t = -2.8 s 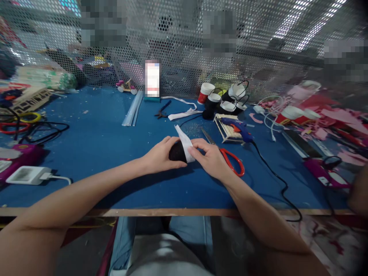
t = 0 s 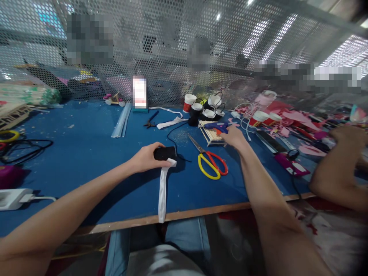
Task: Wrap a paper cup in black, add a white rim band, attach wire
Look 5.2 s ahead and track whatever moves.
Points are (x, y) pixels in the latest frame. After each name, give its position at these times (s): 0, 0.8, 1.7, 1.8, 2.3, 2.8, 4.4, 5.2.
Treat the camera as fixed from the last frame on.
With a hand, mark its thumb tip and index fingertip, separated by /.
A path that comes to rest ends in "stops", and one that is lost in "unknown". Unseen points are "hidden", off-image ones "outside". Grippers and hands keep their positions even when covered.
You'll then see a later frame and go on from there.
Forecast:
white paper strip: (163, 186) (160, 181) (158, 182) stops
blue hot glue gun: (219, 127) (206, 145) (204, 153) (204, 153) (203, 154) (206, 151) hidden (209, 149)
right hand: (220, 134)/(225, 130) (198, 156)/(199, 157) (199, 159)/(201, 163) (199, 159)/(201, 164) (199, 159)/(201, 164) (200, 161)/(205, 165) unknown

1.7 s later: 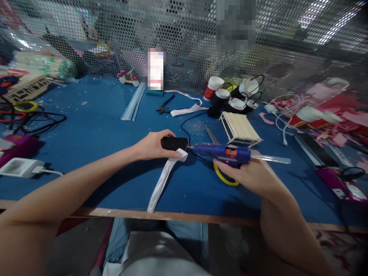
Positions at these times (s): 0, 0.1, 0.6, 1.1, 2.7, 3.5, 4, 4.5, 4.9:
blue hot glue gun: (227, 155) (227, 155) (226, 155) (230, 153) hidden (239, 151) (237, 149) (239, 139) (257, 114)

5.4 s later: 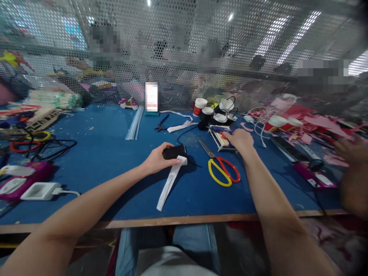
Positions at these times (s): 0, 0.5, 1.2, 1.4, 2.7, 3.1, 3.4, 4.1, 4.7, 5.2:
black-wrapped paper cup: (174, 153) (174, 151) (189, 145) (185, 149) (175, 165) (176, 166) (177, 168) (177, 170) (177, 176) (175, 170)
white paper strip: (171, 179) (173, 176) (190, 164) (188, 170) (162, 152) (161, 151) (161, 151) (162, 151) (179, 163) (176, 153)
left hand: (181, 162)/(175, 149) (180, 157)/(175, 148) (177, 162)/(184, 147) (182, 166)/(192, 160) (174, 146)/(171, 151) (174, 146)/(169, 152) (175, 147)/(172, 153) (178, 150)/(173, 155) (181, 156)/(188, 161) (178, 149)/(186, 168)
right hand: (224, 133)/(233, 137) (191, 155)/(187, 147) (199, 148)/(197, 149) (194, 153)/(192, 153) (188, 165)/(188, 165) (188, 165)/(189, 166) (189, 167)/(189, 167) (189, 172)/(189, 172) (189, 178)/(190, 179) (188, 172)/(190, 174)

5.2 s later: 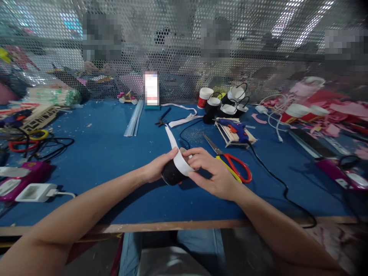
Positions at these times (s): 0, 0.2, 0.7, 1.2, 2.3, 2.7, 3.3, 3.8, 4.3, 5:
black-wrapped paper cup: (174, 171) (174, 170) (178, 164) (179, 163) (180, 159) (176, 167) (179, 171) (179, 168) (174, 162) (180, 169)
white paper strip: (176, 152) (176, 149) (174, 145) (174, 145) (174, 162) (174, 146) (174, 148) (179, 149) (180, 151) (184, 155)
left hand: (178, 146)/(188, 167) (179, 148)/(187, 163) (185, 157)/(186, 155) (191, 174)/(186, 153) (192, 177)/(187, 149) (181, 155)/(188, 161) (188, 165)/(190, 160) (187, 161)/(189, 158) (169, 143)/(190, 161) (182, 154)/(190, 166)
right hand: (190, 174)/(192, 177) (189, 172)/(193, 176) (187, 167)/(188, 170) (188, 165)/(190, 170) (187, 171)/(191, 174) (190, 169)/(189, 156) (190, 163)/(191, 168) (198, 153)/(193, 156) (208, 146)/(203, 142) (192, 162)/(193, 167)

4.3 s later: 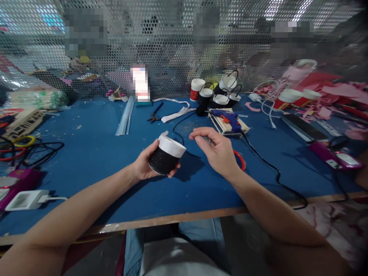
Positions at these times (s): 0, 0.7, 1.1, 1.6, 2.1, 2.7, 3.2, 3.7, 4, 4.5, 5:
black-wrapped paper cup: (165, 158) (171, 164) (170, 162) (169, 157) (172, 152) (173, 159) (170, 166) (169, 165) (170, 165) (170, 148) (173, 153)
white paper strip: (170, 146) (175, 149) (171, 147) (168, 145) (162, 140) (160, 146) (165, 147) (164, 145) (164, 145) (150, 172) (165, 185)
left hand: (159, 139)/(181, 155) (172, 149)/(182, 160) (179, 161)/(181, 147) (180, 168)/(175, 140) (171, 151)/(169, 141) (171, 148)/(167, 149) (173, 152)/(180, 154) (171, 148)/(177, 157) (171, 149)/(177, 158) (174, 165)/(169, 135) (177, 168)/(172, 141)
right hand: (198, 138)/(192, 135) (182, 156)/(184, 161) (181, 157)/(181, 160) (179, 159)/(185, 163) (178, 159)/(183, 163) (179, 160)/(183, 162) (179, 165)/(184, 168) (180, 160)/(184, 165) (180, 162)/(187, 167) (194, 149)/(192, 141) (184, 151)/(189, 158)

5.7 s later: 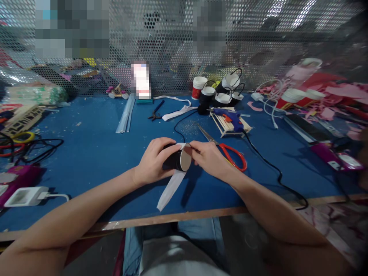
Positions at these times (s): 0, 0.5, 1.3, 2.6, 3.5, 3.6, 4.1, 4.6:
black-wrapped paper cup: (178, 158) (176, 155) (179, 139) (173, 152) (168, 147) stops
white paper strip: (174, 184) (170, 176) (187, 174) (168, 175) (162, 169) stops
blue hot glue gun: (232, 117) (232, 117) (232, 117) (229, 115) (210, 139) (210, 142) (209, 146) (208, 149)
left hand: (179, 169)/(182, 146) (182, 171)/(182, 143) (181, 192)/(187, 169) (178, 166)/(173, 142) (174, 161)/(169, 139) stops
right hand: (189, 149)/(189, 156) (186, 151)/(182, 145) (189, 144)/(189, 138) (230, 123)/(234, 124) (206, 152)/(210, 155) (206, 154)/(216, 159) (207, 158)/(206, 159) (206, 157)/(207, 160)

